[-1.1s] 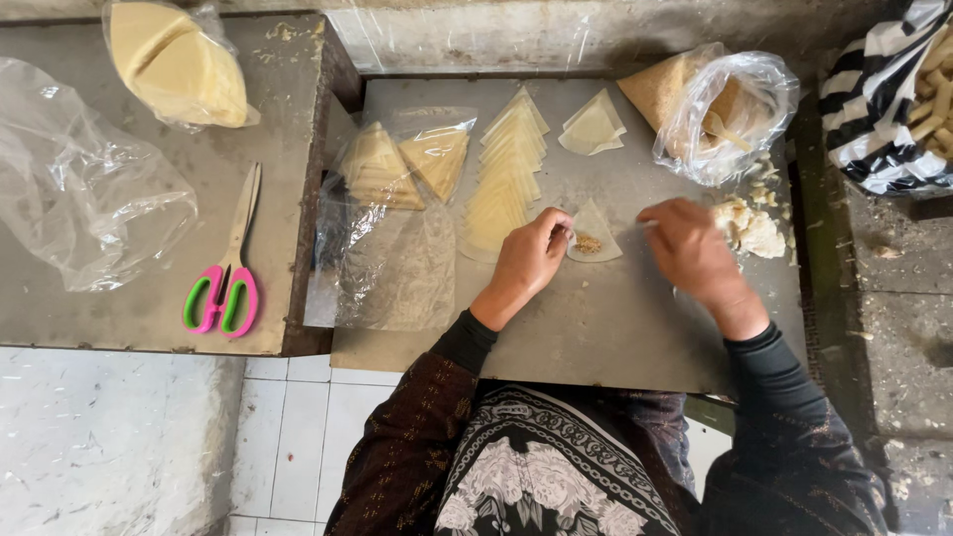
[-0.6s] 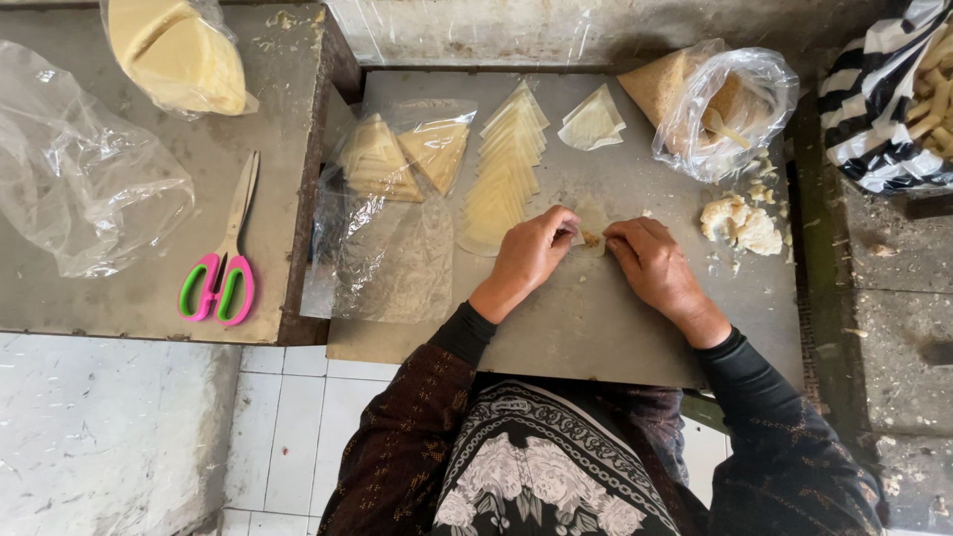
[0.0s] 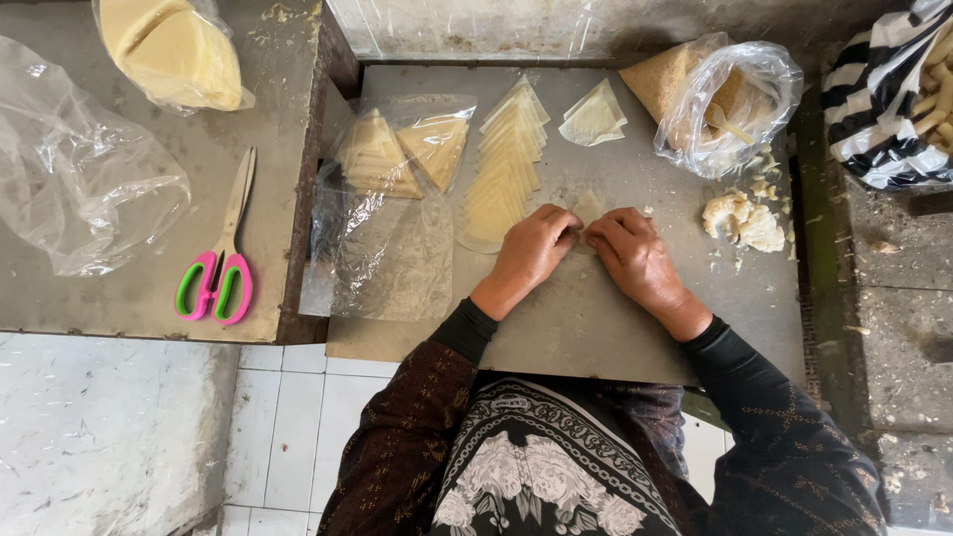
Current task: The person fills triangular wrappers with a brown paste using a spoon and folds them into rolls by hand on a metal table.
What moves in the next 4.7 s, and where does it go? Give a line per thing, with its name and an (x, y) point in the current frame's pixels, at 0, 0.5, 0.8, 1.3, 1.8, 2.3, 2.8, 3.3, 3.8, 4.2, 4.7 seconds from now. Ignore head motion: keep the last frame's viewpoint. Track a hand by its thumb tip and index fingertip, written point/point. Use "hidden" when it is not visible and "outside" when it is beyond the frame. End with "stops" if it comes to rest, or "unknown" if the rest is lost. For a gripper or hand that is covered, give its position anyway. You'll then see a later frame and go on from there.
triangular wrapper with brown filling: (585, 228) (586, 228) (587, 228) (585, 225) (584, 228) (587, 225) (581, 216) (583, 212) (584, 211) (584, 216) (576, 209)
left hand: (576, 236)/(575, 226) (577, 254)/(578, 232) (581, 243)/(577, 234) (577, 232)/(578, 224) (577, 222)/(575, 213) (576, 226)/(574, 223) (578, 221)/(573, 214) (577, 215)/(569, 210) (574, 211)/(571, 204) (575, 220)/(571, 214) (560, 207)/(564, 190)
right hand: (593, 241)/(593, 229) (600, 254)/(593, 236) (593, 255)/(593, 232) (598, 234)/(594, 221) (595, 238)/(594, 227) (590, 235)/(591, 222) (589, 228)/(589, 217) (592, 218)/(591, 207) (595, 215)/(594, 202) (594, 222)/(596, 215) (575, 238)/(589, 188)

